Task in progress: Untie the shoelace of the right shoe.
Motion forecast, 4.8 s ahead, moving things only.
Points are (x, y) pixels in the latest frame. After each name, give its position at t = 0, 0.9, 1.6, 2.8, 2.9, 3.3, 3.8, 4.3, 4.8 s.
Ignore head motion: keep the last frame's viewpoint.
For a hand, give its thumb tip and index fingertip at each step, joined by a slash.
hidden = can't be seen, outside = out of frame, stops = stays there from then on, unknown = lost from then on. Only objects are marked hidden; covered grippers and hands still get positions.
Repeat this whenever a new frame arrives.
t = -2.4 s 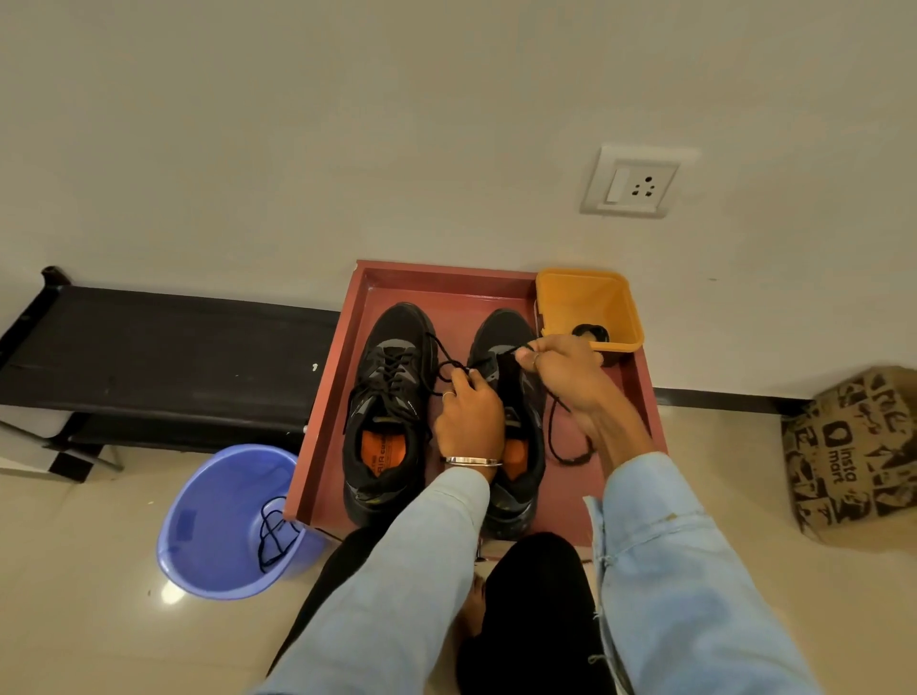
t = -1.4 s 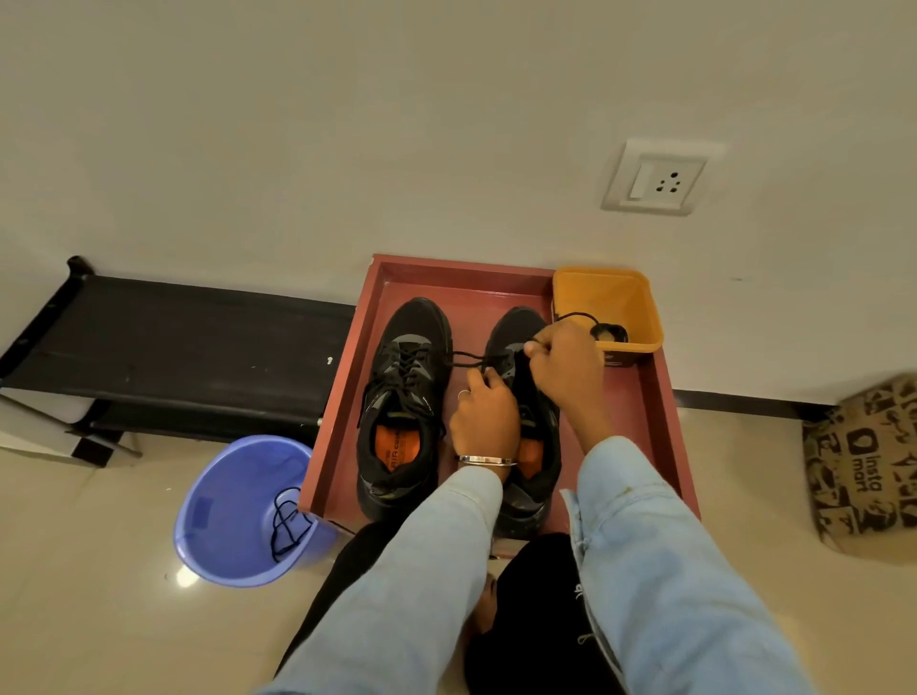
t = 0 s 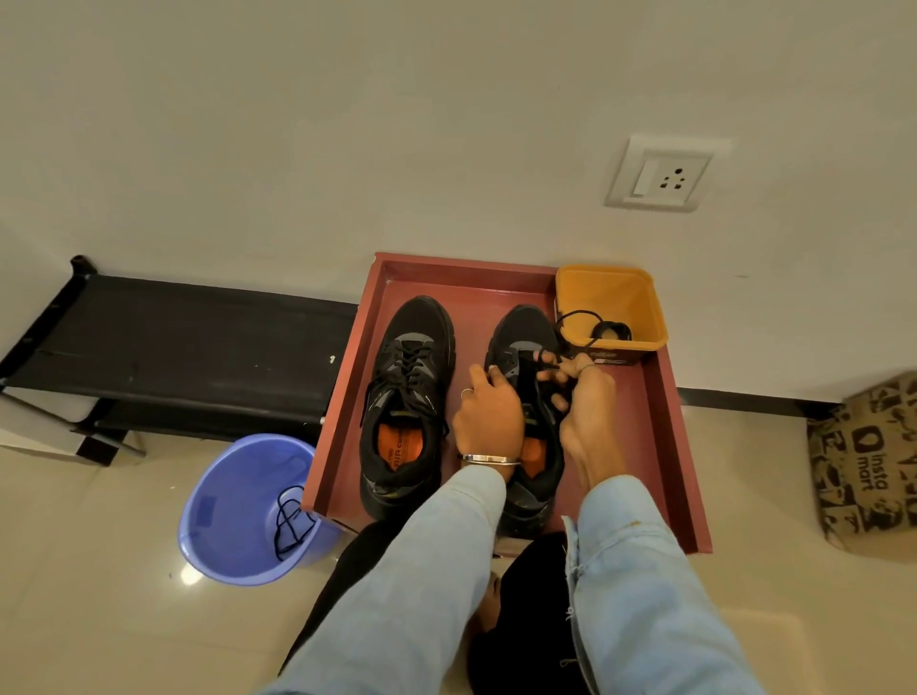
black shoelace: (567, 358) (587, 376) (546, 350) (557, 375) (554, 367) (574, 397) stops
left hand: (496, 391)/(487, 368) (535, 367)/(548, 360) (478, 235)/(489, 223) (515, 283)/(526, 318) (506, 261)/(523, 290) (525, 322)/(525, 328) (529, 349)/(525, 348) (489, 349)/(506, 349) (514, 306)/(530, 338)
right hand: (563, 371)/(560, 367) (525, 410)/(548, 404) (539, 419)/(543, 419) (544, 419)/(546, 418) (543, 419)/(545, 420) (539, 420)/(544, 424) (540, 419)/(545, 421) (542, 418)/(546, 419) (585, 411)/(590, 399)

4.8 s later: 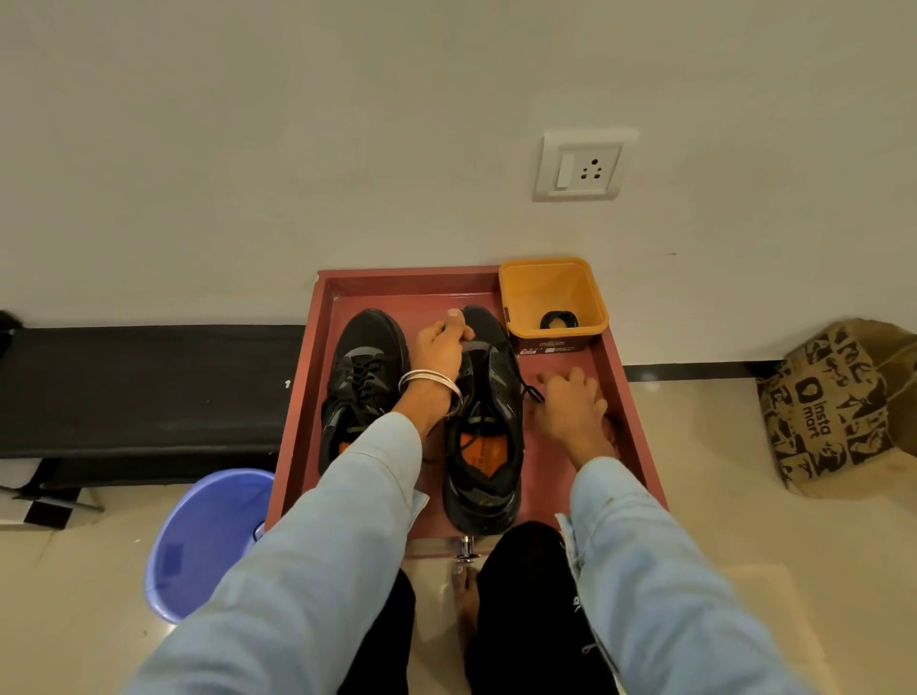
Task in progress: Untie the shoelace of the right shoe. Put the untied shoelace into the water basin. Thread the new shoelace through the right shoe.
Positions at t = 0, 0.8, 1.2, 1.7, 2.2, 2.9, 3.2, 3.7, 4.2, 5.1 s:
black shoelace: (527, 388) (426, 257) (116, 383) (125, 531) (200, 563) hidden hidden hidden hidden hidden
coiled black shoelace: (559, 320) (559, 320) (559, 320) (559, 320) (559, 320) (559, 320) (555, 321) (549, 324) (555, 260) (587, 399)
left hand: (453, 308)/(472, 338) (470, 294)/(474, 255) (28, 281)/(36, 366) (79, 503)/(108, 512) (177, 557)/(178, 570) (236, 365)/(253, 361) (424, 296)/(436, 298) (520, 318)/(513, 299) (491, 284)/(497, 262) (363, 248)/(369, 256)
right hand: (538, 401)/(542, 389) (435, 202)/(429, 211) (197, 361)/(191, 369) (144, 505)/(126, 514) (231, 531)/(224, 535) (324, 342)/(305, 346) (521, 303)/(511, 303) (548, 295)/(550, 303) (564, 256)/(563, 258) (625, 366)/(626, 364)

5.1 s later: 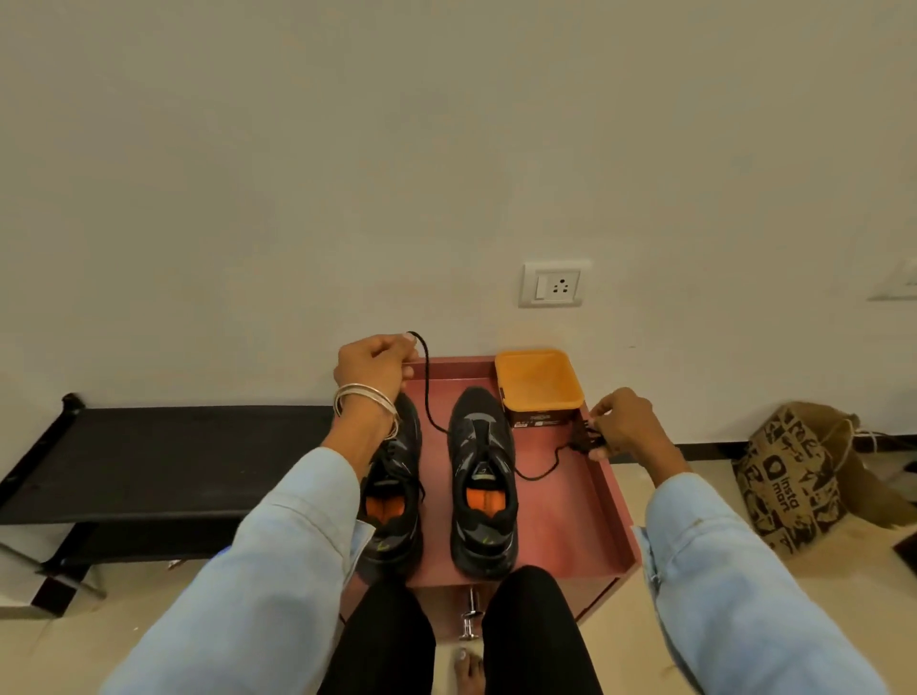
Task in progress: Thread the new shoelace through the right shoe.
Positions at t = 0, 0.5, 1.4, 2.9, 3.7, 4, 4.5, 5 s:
coiled black shoelace: (566, 446) (554, 493) (524, 486) (570, 491) (437, 376) (525, 468) (562, 501) (549, 468)
left hand: (409, 337)/(413, 342) (489, 348)/(482, 338) (487, 432)/(465, 419) (461, 410)/(459, 414) (396, 273)/(401, 275) (478, 398)/(486, 383) (423, 396)/(426, 404) (485, 385)/(489, 387)
right hand: (595, 425)/(596, 425) (495, 362)/(490, 351) (489, 419)/(485, 421) (478, 422)/(470, 430) (473, 428)/(471, 440) (485, 394)/(483, 413) (580, 417)/(572, 428) (519, 385)/(515, 406)

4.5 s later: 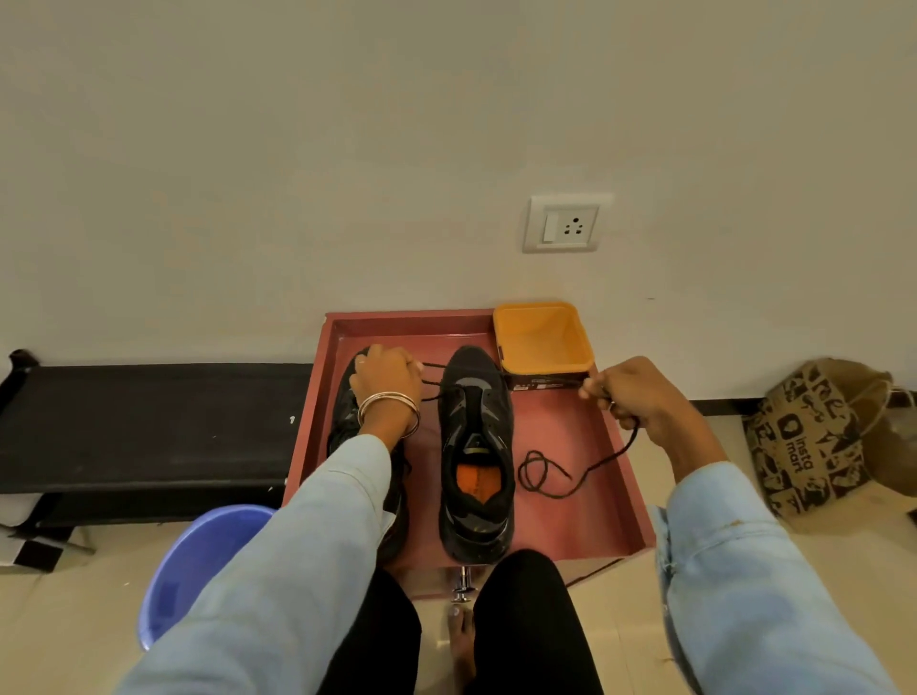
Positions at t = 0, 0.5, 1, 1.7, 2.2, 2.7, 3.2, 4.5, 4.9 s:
coiled black shoelace: (566, 484) (553, 450) (579, 439) (515, 381) (435, 410) (478, 364) (467, 387) (420, 421) (487, 392)
left hand: (407, 360)/(412, 368) (479, 351)/(484, 353) (465, 363)/(466, 329) (431, 359)/(420, 319) (412, 371)/(407, 376) (479, 369)/(482, 358) (462, 375)/(462, 381) (471, 391)/(482, 391) (475, 393)/(471, 382)
right hand: (591, 388)/(582, 401) (521, 352)/(515, 377) (532, 356)/(530, 387) (528, 367)/(528, 396) (529, 386)/(520, 401) (485, 360)/(487, 369) (468, 417)/(489, 400) (487, 410)/(489, 398) (495, 387)/(494, 392)

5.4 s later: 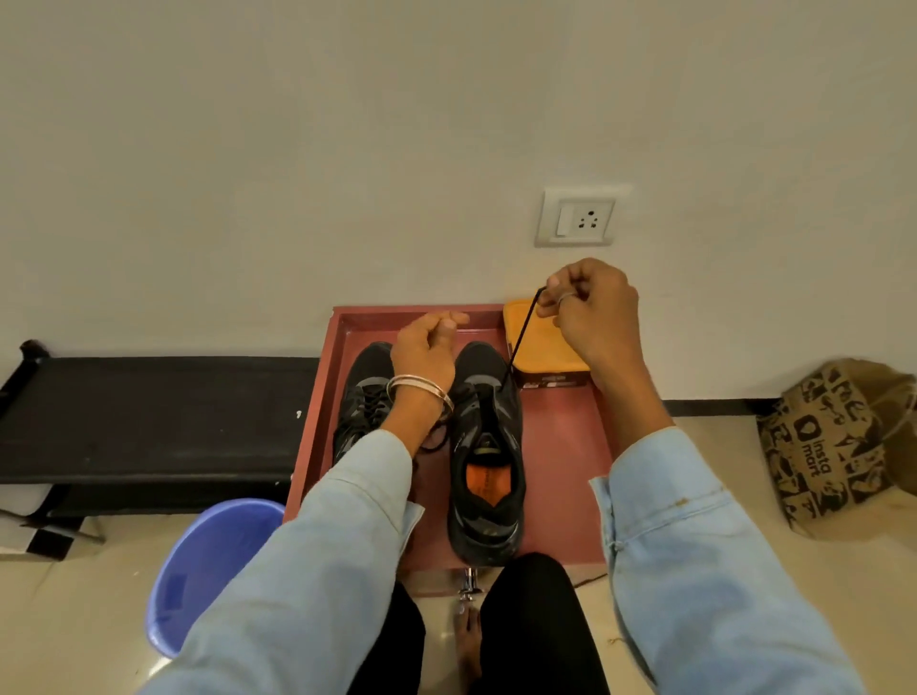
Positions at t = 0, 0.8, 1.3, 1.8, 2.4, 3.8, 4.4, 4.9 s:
coiled black shoelace: (516, 351) (474, 358) (491, 272) (467, 277) (475, 346) (478, 330) (464, 315) (519, 310)
left hand: (446, 321)/(461, 316) (504, 279)/(513, 277) (513, 54)/(522, 58) (402, 84)/(406, 71) (513, 410)/(486, 409) (478, 273)/(491, 276) (438, 268)/(435, 277) (474, 313)/(474, 320)
right hand: (563, 290)/(548, 290) (526, 324)/(530, 327) (483, 437)/(505, 417) (494, 346)/(471, 353) (496, 332)/(478, 345) (476, 422)/(502, 398) (489, 285)/(483, 292) (573, 312)/(555, 319)

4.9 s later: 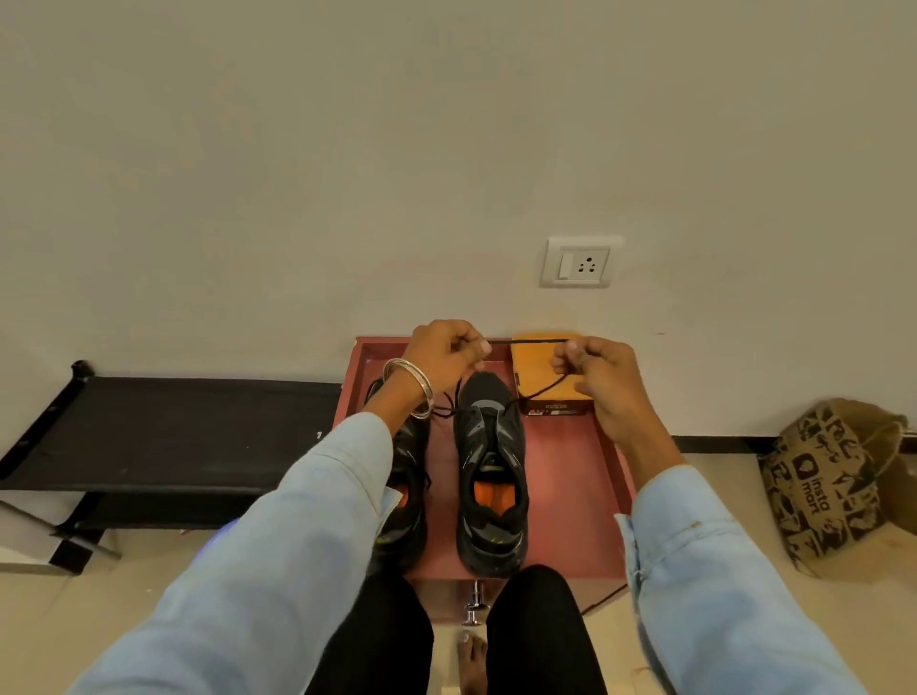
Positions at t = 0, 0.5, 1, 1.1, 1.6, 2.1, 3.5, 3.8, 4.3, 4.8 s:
coiled black shoelace: (523, 342) (503, 375) (574, 494) (559, 509) (534, 503) (584, 461) (462, 386) (448, 367) (465, 426) (437, 296)
left hand: (485, 344)/(484, 350) (497, 353)/(499, 349) (462, 392)/(469, 387) (473, 402)/(476, 389) (493, 430)/(474, 422) (485, 431)/(470, 415) (435, 352)/(443, 353) (443, 267)/(451, 268) (465, 415)/(456, 420) (422, 260)/(429, 258)
right hand: (569, 345)/(554, 351) (516, 395)/(522, 368) (570, 394)/(570, 390) (536, 406)/(543, 382) (498, 412)/(492, 415) (483, 424)/(477, 428) (488, 440)/(504, 443) (489, 441)/(508, 436) (494, 454)/(511, 434) (495, 454)/(514, 440)

